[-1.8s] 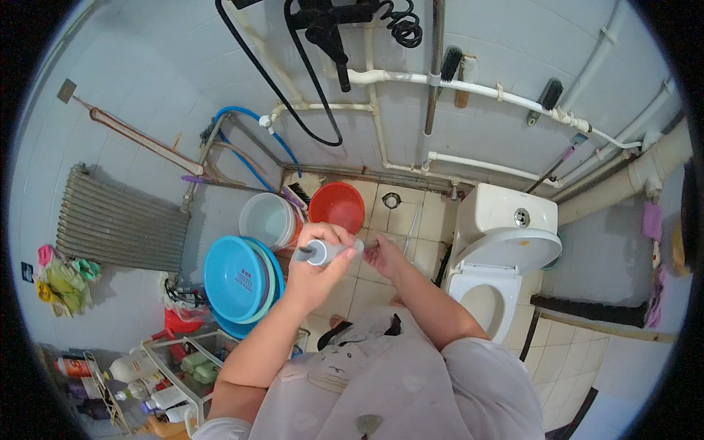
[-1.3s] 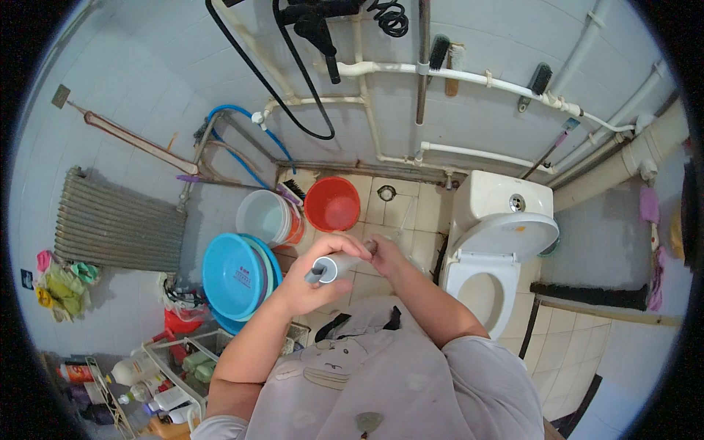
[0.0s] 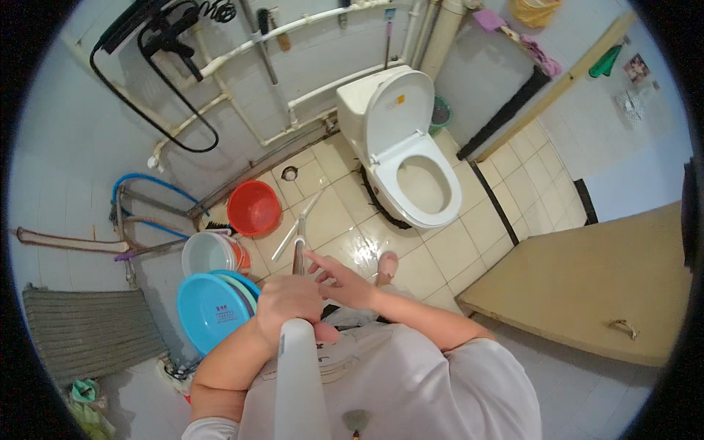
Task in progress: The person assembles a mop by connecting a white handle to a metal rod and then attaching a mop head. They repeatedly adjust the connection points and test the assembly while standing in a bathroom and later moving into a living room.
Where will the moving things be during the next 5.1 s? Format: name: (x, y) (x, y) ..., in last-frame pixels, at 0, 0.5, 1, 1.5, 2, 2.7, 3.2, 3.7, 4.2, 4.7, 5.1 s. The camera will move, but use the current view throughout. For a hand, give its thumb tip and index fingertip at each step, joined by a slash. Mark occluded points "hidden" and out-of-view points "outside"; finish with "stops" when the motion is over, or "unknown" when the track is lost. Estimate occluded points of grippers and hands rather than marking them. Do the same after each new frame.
long-handled floor squeegee mop with white grip: (299, 262) (445, 288) (542, 249) (549, 198) (562, 182) (594, 170) (586, 157) (593, 125) (591, 124) (593, 116) (590, 107)
left hand: (339, 342)/(312, 319) (477, 361)/(473, 338) (577, 277)/(566, 268) (590, 192)/(586, 170) (581, 179)/(584, 174) (607, 166)/(612, 163) (602, 146)/(604, 145) (611, 116)/(613, 116) (608, 118)/(610, 116) (606, 109)/(607, 106) (607, 109)/(607, 106)
right hand: (316, 290)/(304, 250) (418, 294)/(417, 280) (517, 248)/(515, 242) (517, 197)/(514, 196) (543, 182)/(538, 184) (575, 172)/(575, 173) (568, 163)/(567, 163) (573, 128)/(572, 130) (572, 125)/(572, 127) (578, 120)/(578, 122) (575, 110)/(574, 112)

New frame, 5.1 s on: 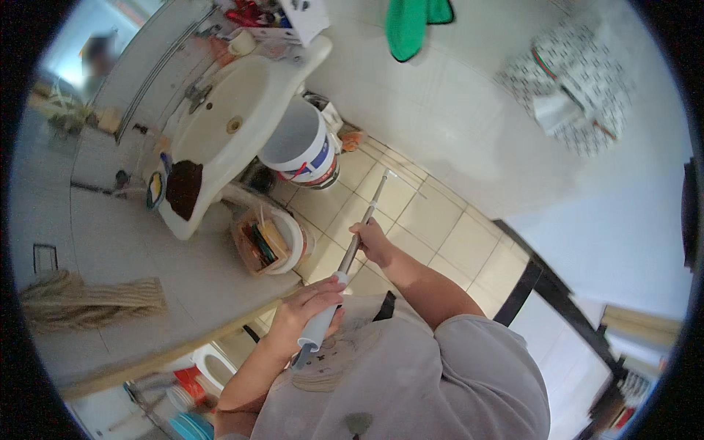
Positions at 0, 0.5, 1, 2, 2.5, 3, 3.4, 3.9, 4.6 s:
long-handled floor squeegee mop with white grip: (357, 236) (359, 258) (379, 261) (387, 309) (330, 390) (309, 416) (309, 422) (324, 415) (372, 395)
left hand: (339, 307)/(339, 297) (350, 322)/(346, 312) (375, 314)/(372, 303) (388, 364)/(386, 363) outside outside outside outside (424, 406)/(408, 416)
right hand: (352, 227)/(359, 223) (356, 251)/(360, 250) (374, 248)/(377, 246) (382, 296)/(386, 296) (334, 371)/(338, 372) (315, 399)/(319, 401) (320, 405)/(323, 406) (338, 401)/(338, 398) (366, 377)/(365, 375)

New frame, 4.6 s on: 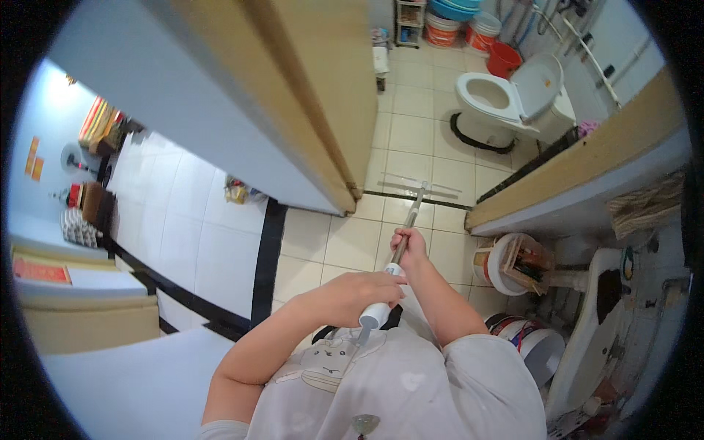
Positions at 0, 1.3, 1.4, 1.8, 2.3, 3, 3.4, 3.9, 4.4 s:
long-handled floor squeegee mop with white grip: (403, 243) (202, 319) (199, 320) (163, 311) (128, 270) (95, 232) (106, 213) (115, 168) (114, 144)
left hand: (374, 313)/(387, 300) (212, 352)/(199, 348) (204, 350)/(192, 346) (155, 337)/(147, 330) (119, 286)/(112, 282) (80, 234)/(78, 237) (91, 225)/(90, 223) (100, 178)/(100, 175) (96, 150)/(96, 149)
right hand: (400, 227)/(402, 229) (217, 312)/(220, 316) (213, 315)/(216, 317) (179, 304)/(181, 305) (143, 268)/(145, 269) (108, 233)/(109, 236) (116, 216)/(118, 216) (126, 170)/(128, 170) (128, 145)/(127, 147)

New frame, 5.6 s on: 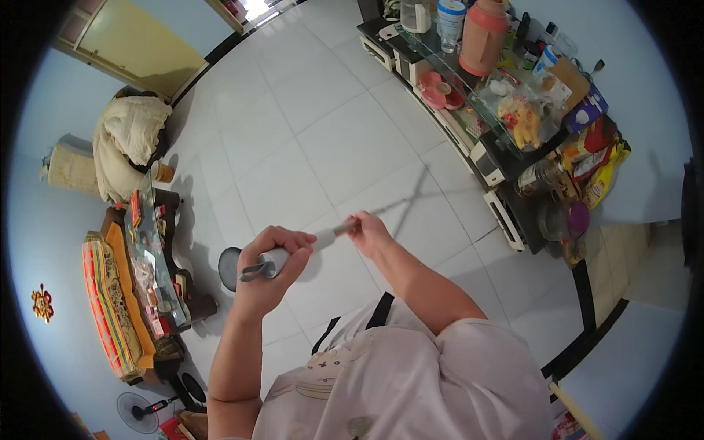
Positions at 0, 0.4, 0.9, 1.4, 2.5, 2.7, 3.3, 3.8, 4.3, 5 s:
long-handled floor squeegee mop with white grip: (349, 227) (315, 167) (321, 157) (268, 63) (247, 29) (239, 24) (263, 92) (237, 57) (236, 65) (215, 53)
left hand: (305, 247)/(297, 249) (248, 179)/(242, 177) (266, 126)/(265, 124) (223, 43)/(222, 40) (212, 13)/(211, 13) (200, 11)/(203, 10) (227, 70)/(229, 67) (194, 38)/(197, 34) (196, 48)/(196, 45) (184, 34)/(185, 33)
right hand: (356, 215)/(355, 216) (331, 169)/(330, 171) (346, 171)/(344, 171) (284, 77)/(282, 80) (260, 39)/(265, 45) (255, 32)/(255, 37) (288, 105)/(286, 107) (257, 63)/(260, 66) (257, 79)/(265, 80) (231, 68)/(234, 66)

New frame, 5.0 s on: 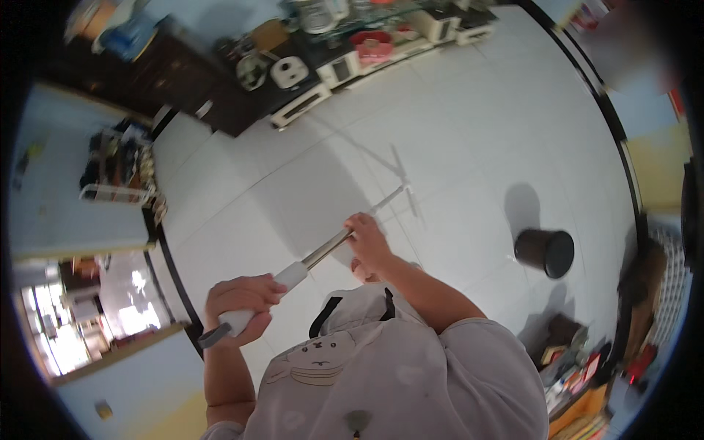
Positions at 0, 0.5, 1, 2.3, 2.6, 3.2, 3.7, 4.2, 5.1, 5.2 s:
long-handled floor squeegee mop with white grip: (344, 233) (477, 224) (369, 278) (212, 293) (177, 288) (170, 266) (133, 304) (120, 280) (104, 244) (109, 235)
left hand: (273, 313)/(270, 309) (457, 267)/(468, 260) (349, 384)/(346, 376) (180, 341)/(175, 338) (146, 334)/(142, 329) (137, 307)/(133, 302) (112, 333)/(109, 329) (106, 317)/(102, 314) (84, 266)/(82, 263) (89, 261)/(87, 258)
right hand: (350, 237)/(349, 227) (460, 223)/(464, 211) (359, 272)/(358, 266) (242, 283)/(242, 281) (207, 280)/(206, 278) (205, 262)/(202, 259) (157, 300)/(155, 298) (143, 272)/(141, 271) (125, 245)/(123, 245) (131, 234)/(129, 234)

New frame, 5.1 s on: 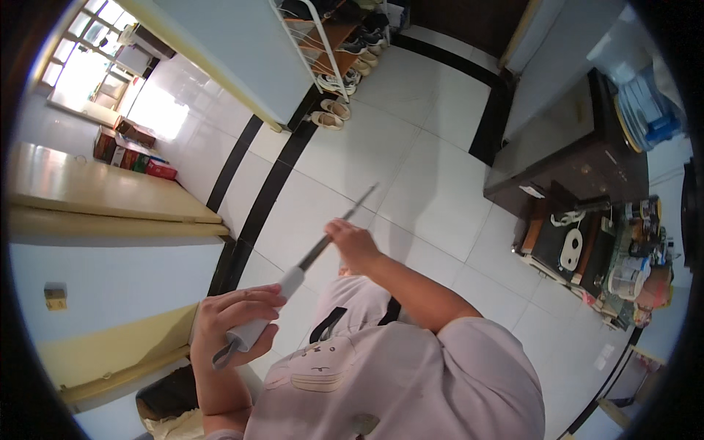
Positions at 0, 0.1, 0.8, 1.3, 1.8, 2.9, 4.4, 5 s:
long-handled floor squeegee mop with white grip: (329, 236) (352, 228) (231, 206) (257, 180) (364, 78) outside outside (481, 6)
left hand: (276, 320)/(275, 311) (292, 298)/(292, 289) (184, 253)/(180, 243) (197, 224)/(190, 209) (325, 80)/(324, 56) outside outside outside
right hand: (338, 236)/(334, 233) (362, 229)/(357, 225) (257, 215)/(253, 216) (287, 191)/(286, 189) (371, 111)/(366, 105) (422, 9)/(418, 9) (433, 16)/(429, 13) (474, 27)/(474, 23)

